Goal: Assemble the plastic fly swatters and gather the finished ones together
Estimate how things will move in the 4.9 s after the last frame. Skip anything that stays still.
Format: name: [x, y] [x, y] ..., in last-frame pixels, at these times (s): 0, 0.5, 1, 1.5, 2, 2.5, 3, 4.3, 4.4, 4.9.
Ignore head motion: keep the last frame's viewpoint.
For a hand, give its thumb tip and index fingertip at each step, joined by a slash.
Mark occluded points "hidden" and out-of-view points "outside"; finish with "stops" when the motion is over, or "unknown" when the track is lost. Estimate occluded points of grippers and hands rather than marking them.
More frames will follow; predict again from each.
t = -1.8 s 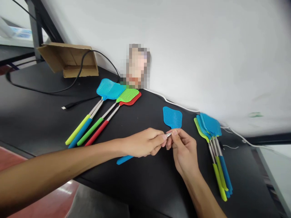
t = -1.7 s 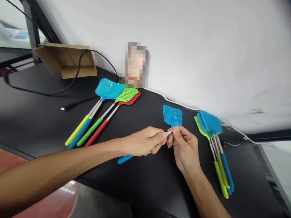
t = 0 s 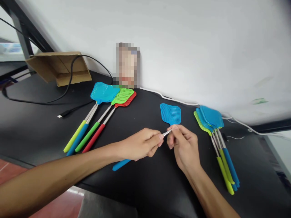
blue plastic swatter head: [170, 114] [170, 114] [161, 108] [161, 107] [171, 114] [194, 113] [196, 114] [191, 115] [193, 116] [197, 118]
telescopic rod with blue grip: [143, 150] [144, 141] [145, 143] [146, 143] [145, 143] [143, 142] [145, 144] [143, 147] stops
left hand: [167, 136]/[159, 148] [162, 124]/[163, 132] [163, 128]/[165, 136] [165, 129]/[166, 137] [164, 128]/[165, 135] [163, 129]/[165, 134] [164, 132]/[166, 136] [165, 133]/[166, 142] [164, 134]/[166, 144] [168, 136]/[168, 147]
right hand: [172, 126]/[168, 132] [178, 118]/[181, 116] [162, 116]/[173, 115] [158, 109]/[174, 104] [172, 114]/[176, 124] [184, 121]/[183, 125] [183, 123]/[179, 127] [181, 126]/[180, 131] [182, 128]/[181, 133] [182, 131]/[181, 141]

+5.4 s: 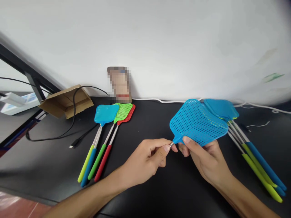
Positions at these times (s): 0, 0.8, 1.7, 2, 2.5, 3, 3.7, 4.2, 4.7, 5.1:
blue plastic swatter head: [198, 123] [160, 104] [215, 104] [213, 109] [210, 109] stops
telescopic rod with blue grip: [152, 165] [157, 162] [239, 139] [237, 150] [235, 152] [235, 151] stops
green plastic swatter head: [124, 111] [124, 111] [124, 111] [124, 111] [124, 111] [127, 111] [153, 103] [146, 111] [153, 99] [152, 101]
silver telescopic metal rod: [107, 139] [107, 139] [107, 139] [107, 139] hidden hidden [150, 144] [168, 139] [172, 131] [167, 132]
green handle grip: [97, 162] [97, 162] [97, 162] [97, 162] [98, 164] [98, 166] [148, 181] [182, 161] [185, 153] [183, 163]
blue fly swatter: [96, 143] [96, 143] [96, 143] [96, 143] [96, 143] [104, 133] [107, 140] stops
left hand: [172, 146]/[176, 155] [162, 132]/[164, 139] [160, 136]/[161, 140] [147, 123]/[144, 128] [118, 118]/[115, 119] [119, 124]/[115, 120] [155, 124]/[152, 123] [155, 127]/[158, 128] [173, 125]/[178, 130] [172, 126]/[174, 130]
right hand: [184, 139]/[188, 154] [164, 152]/[167, 160] [229, 131]/[233, 138] [229, 133]/[234, 139] [220, 127]/[227, 131] [208, 129]/[214, 128] [182, 138]/[181, 137] [168, 148]/[179, 158] [174, 141]/[168, 138] [176, 143]/[171, 152]

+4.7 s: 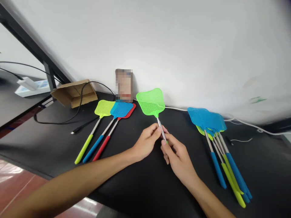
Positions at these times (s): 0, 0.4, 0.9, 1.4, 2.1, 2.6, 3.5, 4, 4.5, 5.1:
green plastic swatter head: [151, 102] [148, 104] [143, 106] [141, 102] [143, 99] [170, 113] [179, 126] [179, 124] [222, 116] [176, 125]
silver telescopic metal rod: [162, 131] [158, 132] [154, 132] [153, 135] [147, 136] [149, 147] [150, 154] [148, 154] [147, 150] [151, 145]
green handle grip: [170, 151] [164, 158] [160, 158] [163, 166] [167, 169] [169, 151] [161, 152] stops
left hand: [164, 126]/[168, 131] [162, 127]/[164, 131] [159, 126]/[161, 130] [157, 122]/[158, 127] [152, 118]/[154, 123] [164, 129]/[168, 133] [169, 139]/[169, 146] [169, 140]/[166, 149] [166, 135]/[164, 144] [158, 129]/[157, 122]
right hand: [163, 140]/[158, 137] [164, 142]/[158, 150] [162, 144]/[160, 151] [159, 150]/[166, 162] [162, 150]/[172, 161] [168, 138]/[174, 142] [175, 132]/[178, 142] [179, 132]/[178, 141] [219, 118]/[217, 132] [179, 131]/[185, 129]

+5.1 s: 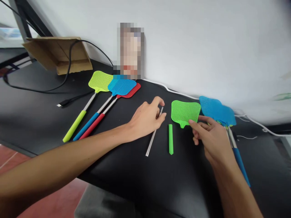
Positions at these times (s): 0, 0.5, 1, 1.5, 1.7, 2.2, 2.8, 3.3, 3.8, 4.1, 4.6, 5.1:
green plastic swatter head: [186, 113] [178, 111] stops
silver telescopic metal rod: [155, 131] [158, 136] [154, 136] [154, 104] [154, 104] [155, 102] [156, 103] [157, 103] [164, 108] [162, 109] [164, 111] [164, 112]
green handle grip: [171, 139] [171, 139] [172, 140] [179, 133] [175, 134] [179, 133] [181, 133] [182, 133] [180, 132] [181, 132] [182, 133] [180, 135]
left hand: [164, 114]/[164, 107] [170, 122]/[155, 125] [162, 125]/[155, 128] [153, 93]/[153, 104] [152, 93]/[151, 103] [151, 93]/[152, 100] [152, 93]/[152, 101] [152, 93]/[153, 101] [166, 101]/[164, 109] [160, 96]/[163, 106] [166, 101]/[166, 110] [169, 104]/[166, 114]
right hand: [188, 120]/[194, 118] [179, 124]/[185, 133] [170, 134]/[178, 138] [175, 131]/[177, 131] [172, 134]/[174, 132] [175, 132]/[178, 130] [178, 131]/[182, 128] [178, 130]/[182, 128] [177, 130]/[181, 127] [176, 131]/[181, 124] [178, 130]/[182, 127] [178, 133]/[180, 131]

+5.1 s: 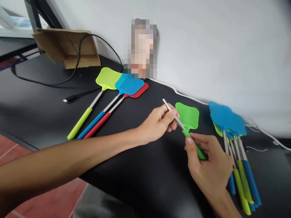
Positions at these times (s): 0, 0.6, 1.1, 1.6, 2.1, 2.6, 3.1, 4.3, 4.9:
silver telescopic metal rod: [176, 117] [176, 119] [176, 131] [174, 139] [175, 138] [174, 140] [181, 139] [217, 143] [210, 140]
green handle grip: [194, 144] [192, 146] [148, 152] [142, 149] [142, 148] [142, 148] [142, 148] [138, 147] [138, 148]
left hand: [182, 109]/[177, 119] [185, 112]/[179, 121] [196, 127]/[173, 140] [199, 145]/[175, 148] [196, 144]/[179, 151] [198, 141]/[177, 151] [198, 140]/[175, 150] [196, 147]/[171, 152] [190, 146]/[170, 153]
right hand: [188, 140]/[190, 138] [186, 138]/[187, 141] [195, 133]/[188, 135] [194, 133]/[190, 132] [192, 135]/[188, 133] [198, 133]/[194, 133] [206, 132]/[202, 133] unknown

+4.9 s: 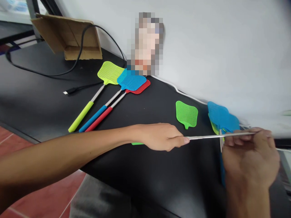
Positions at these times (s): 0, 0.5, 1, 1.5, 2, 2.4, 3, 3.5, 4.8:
silver telescopic metal rod: [211, 137] [203, 136] [196, 135] [194, 136] [190, 136] [185, 137] [193, 133] [204, 133] [220, 136]
green handle grip: [140, 143] [142, 144] [142, 144] [142, 144] [143, 144] [142, 145] [145, 143] [147, 143] [142, 144]
left hand: [193, 142]/[172, 148] [195, 141]/[173, 147] [194, 139]/[175, 149] [195, 139]/[175, 148] [196, 140]/[176, 148] [196, 139]/[176, 148] [200, 136]/[176, 148] [200, 137]/[177, 149] [197, 141]/[177, 148]
right hand: [252, 127]/[255, 136] [235, 125]/[236, 132] [230, 126]/[223, 131] [226, 127]/[220, 134] [217, 128]/[210, 135] [211, 129]/[203, 133] [217, 128]/[207, 128] [237, 125]/[229, 128] [269, 131]/[263, 133]

